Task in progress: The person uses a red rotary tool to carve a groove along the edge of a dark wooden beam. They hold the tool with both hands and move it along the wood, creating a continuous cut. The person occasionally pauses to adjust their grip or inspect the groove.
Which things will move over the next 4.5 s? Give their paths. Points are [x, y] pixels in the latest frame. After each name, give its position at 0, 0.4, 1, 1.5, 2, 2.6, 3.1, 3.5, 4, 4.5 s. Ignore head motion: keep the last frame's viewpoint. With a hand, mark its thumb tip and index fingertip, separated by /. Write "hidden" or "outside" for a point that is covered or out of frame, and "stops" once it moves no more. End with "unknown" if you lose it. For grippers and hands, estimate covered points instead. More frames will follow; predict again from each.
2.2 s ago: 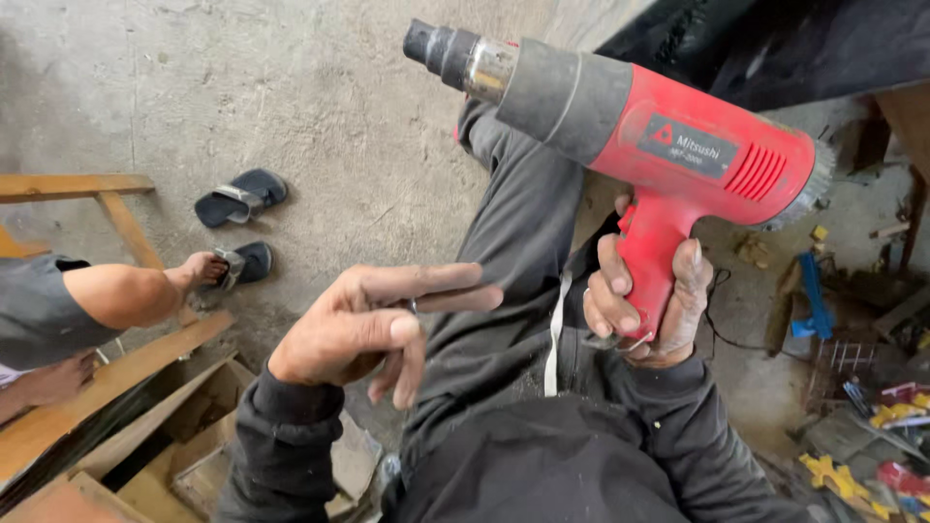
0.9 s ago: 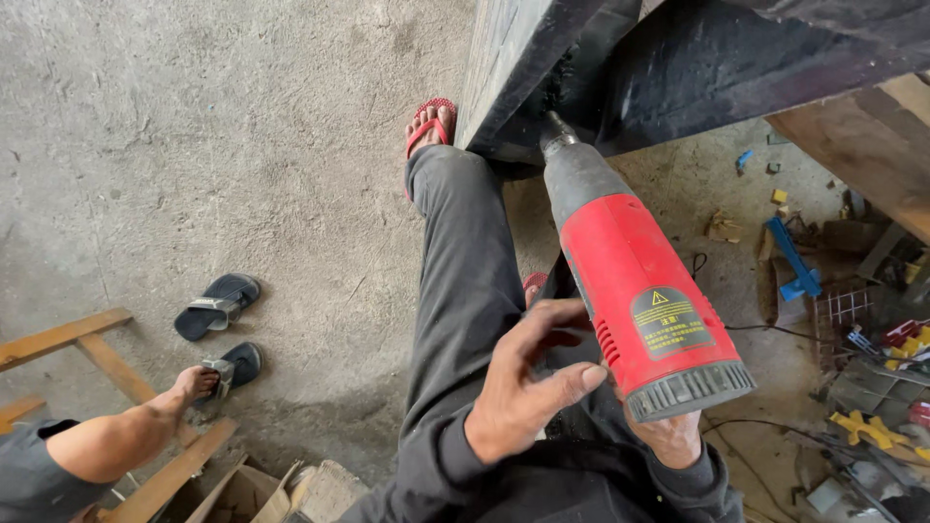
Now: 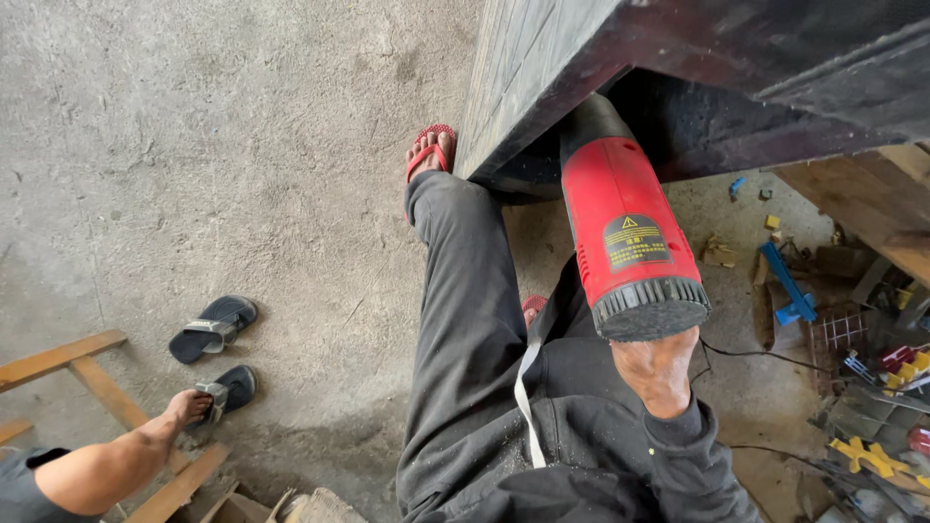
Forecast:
red and grey heat gun: [613, 203] [602, 185] [592, 166] [586, 161] [578, 159] [583, 151] [614, 135] [644, 207] [650, 276] [621, 273]
left hand: [155, 428]/[193, 400] [522, 276]/[506, 251] [506, 175]/[471, 145] [505, 168]/[474, 141] [504, 167]/[471, 139] [502, 169]/[469, 138] [503, 167]/[470, 134] [510, 169]/[466, 135] [499, 190]/[464, 145] [491, 186]/[467, 147]
right hand: [619, 311]/[617, 289] [599, 292]/[607, 271] [578, 278]/[593, 251] [569, 273]/[592, 237] [557, 270]/[584, 232] [563, 278]/[583, 245] [578, 233]/[584, 232] [615, 321]/[621, 300] [627, 392]/[631, 357] [595, 375]/[606, 364]

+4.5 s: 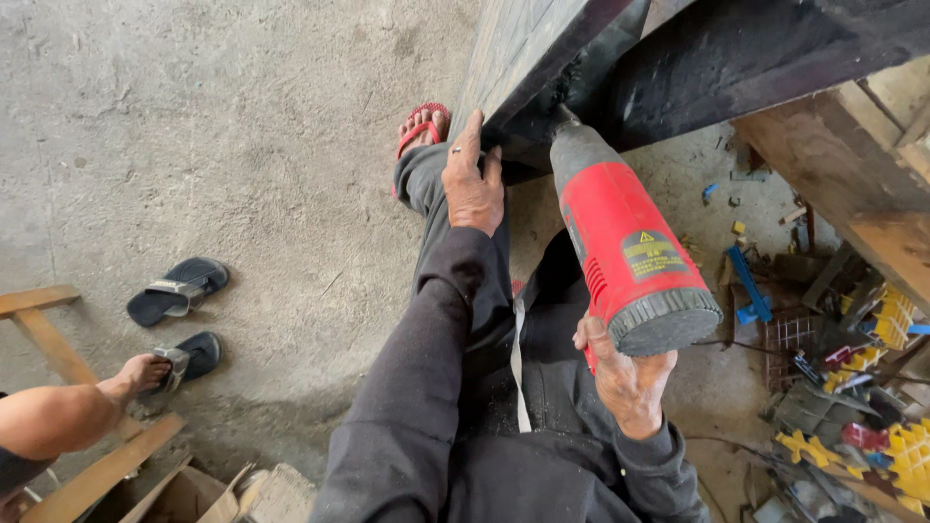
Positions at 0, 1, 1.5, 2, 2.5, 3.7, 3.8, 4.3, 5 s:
red and grey heat gun: [618, 221] [622, 215] [619, 218] [619, 217] [623, 216] [576, 260] [578, 253] [578, 242] [572, 223]
left hand: [494, 144]/[475, 100] [496, 139]/[479, 98] [495, 140]/[478, 100] [496, 139]/[479, 97] [495, 142]/[479, 100] [508, 176]/[498, 137] [507, 172]/[496, 135] [501, 168]/[492, 137] [485, 164]/[480, 135]
right hand: [588, 317]/[598, 308] [598, 308]/[614, 299] [593, 309]/[608, 306] [593, 309]/[606, 306] [596, 308]/[610, 300] [573, 346]/[594, 305] [577, 342]/[599, 301] [572, 337]/[596, 289] [563, 331]/[589, 279]

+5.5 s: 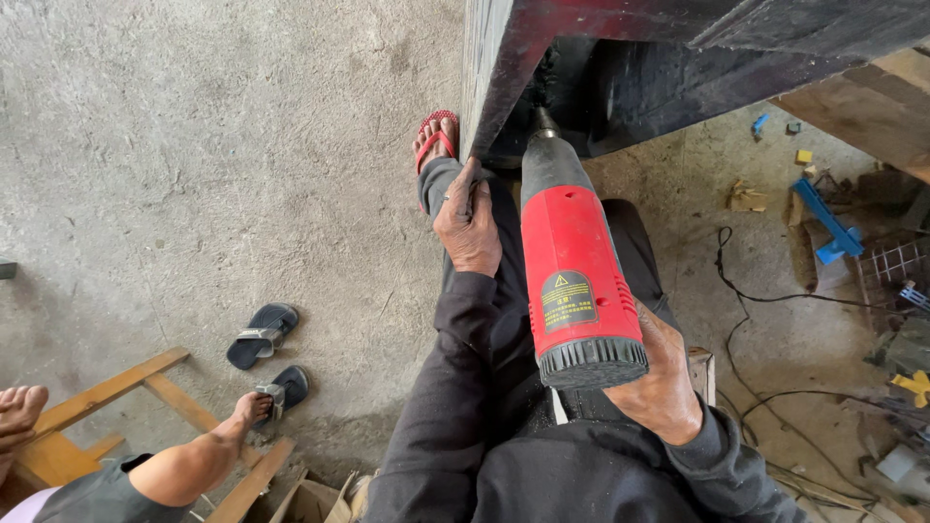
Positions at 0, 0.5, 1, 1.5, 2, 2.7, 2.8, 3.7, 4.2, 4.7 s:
red and grey heat gun: [568, 241] [573, 224] [580, 156] [584, 136] [597, 122] [596, 124] [590, 139] [581, 281] [584, 268] [594, 269]
left hand: [481, 185]/[470, 160] [480, 184]/[473, 161] [480, 181]/[476, 161] [484, 180]/[480, 161] [482, 176]/[479, 159] [484, 175]/[481, 155] [486, 177]/[481, 157] [535, 287]/[588, 267] [535, 275]/[588, 259] [550, 275]/[599, 259]
right hand: [580, 351]/[594, 301] [579, 338]/[596, 288] [570, 271]/[590, 231] [569, 234]/[586, 202] [576, 183]/[578, 165] [587, 223]/[593, 195] [582, 252]/[596, 215] [597, 358]/[610, 304] [602, 344]/[612, 298] [606, 348]/[616, 301]

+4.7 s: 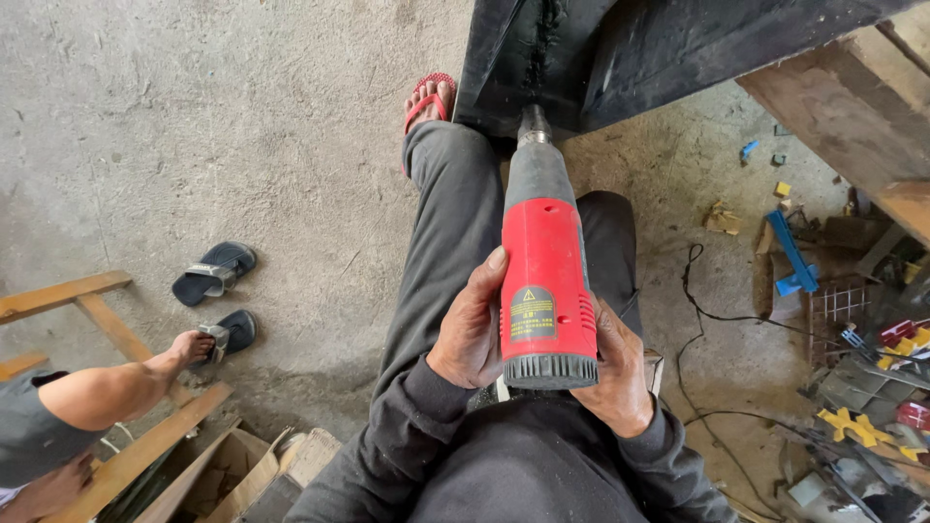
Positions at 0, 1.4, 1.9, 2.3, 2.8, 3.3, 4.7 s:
red and grey heat gun: [543, 256] [533, 238] [547, 247] [554, 269] [534, 223] [518, 219] [504, 202]
left hand: [495, 253]/[551, 245] [485, 233]/[535, 220] [495, 245]/[550, 223] [505, 296]/[555, 260] [473, 263]/[521, 233] [520, 255]/[498, 218] [509, 237]/[481, 185]
right hand: [543, 340]/[560, 292] [529, 329]/[546, 273] [546, 337]/[562, 295] [563, 347]/[558, 326] [582, 334]/[527, 302] [587, 278]/[526, 298] [576, 244]/[520, 288]

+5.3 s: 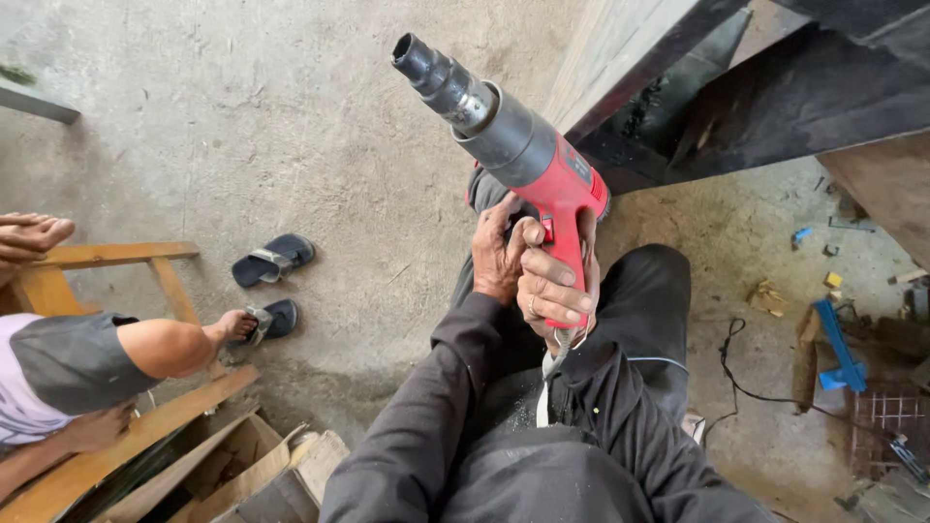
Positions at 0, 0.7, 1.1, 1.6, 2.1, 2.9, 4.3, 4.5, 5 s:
red and grey heat gun: [541, 163] [495, 154] [469, 129] [465, 130] [448, 132] [552, 220] [607, 349] [589, 331] [586, 293]
left hand: [525, 221]/[515, 191] [507, 218]/[489, 186] [487, 214]/[472, 182] [483, 207]/[465, 181] [481, 210]/[463, 185] [261, 142]/[289, 97] [592, 286]/[654, 325] [573, 269]/[633, 303] [566, 228]/[627, 274]
right hand: [593, 209]/[540, 236] [555, 192]/[504, 227] [535, 169]/[472, 203] [530, 170]/[478, 212] [514, 170]/[464, 215] [613, 255]/[550, 283] [584, 438]/[620, 380] [573, 423]/[599, 357] [564, 384]/[594, 332]

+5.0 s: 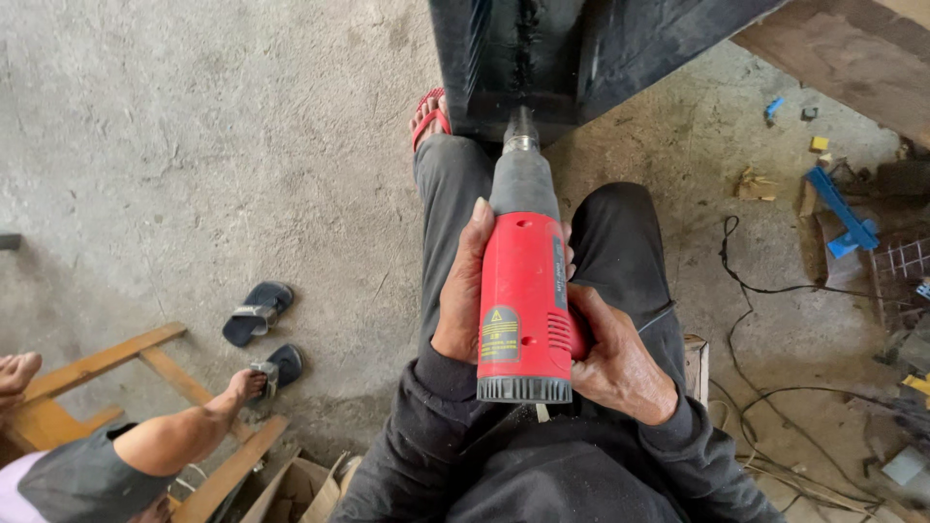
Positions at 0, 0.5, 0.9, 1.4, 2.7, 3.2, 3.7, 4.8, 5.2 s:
red and grey heat gun: [525, 261] [515, 239] [518, 233] [521, 257] [523, 231] [526, 217] [529, 191] [548, 110] [560, 105]
left hand: [474, 204]/[555, 231] [465, 181]/[544, 201] [467, 175]/[546, 191] [478, 203]/[547, 212] [474, 175]/[550, 180] [474, 160]/[557, 169] [473, 134]/[560, 148] [477, 90]/[564, 86] [504, 154]/[556, 140]
right hand: [534, 359]/[550, 296] [521, 340]/[538, 276] [523, 338]/[537, 275] [532, 351]/[544, 282] [531, 338]/[547, 271] [535, 323]/[550, 259] [536, 305]/[554, 242] [554, 218]/[570, 168] [563, 206]/[579, 147]

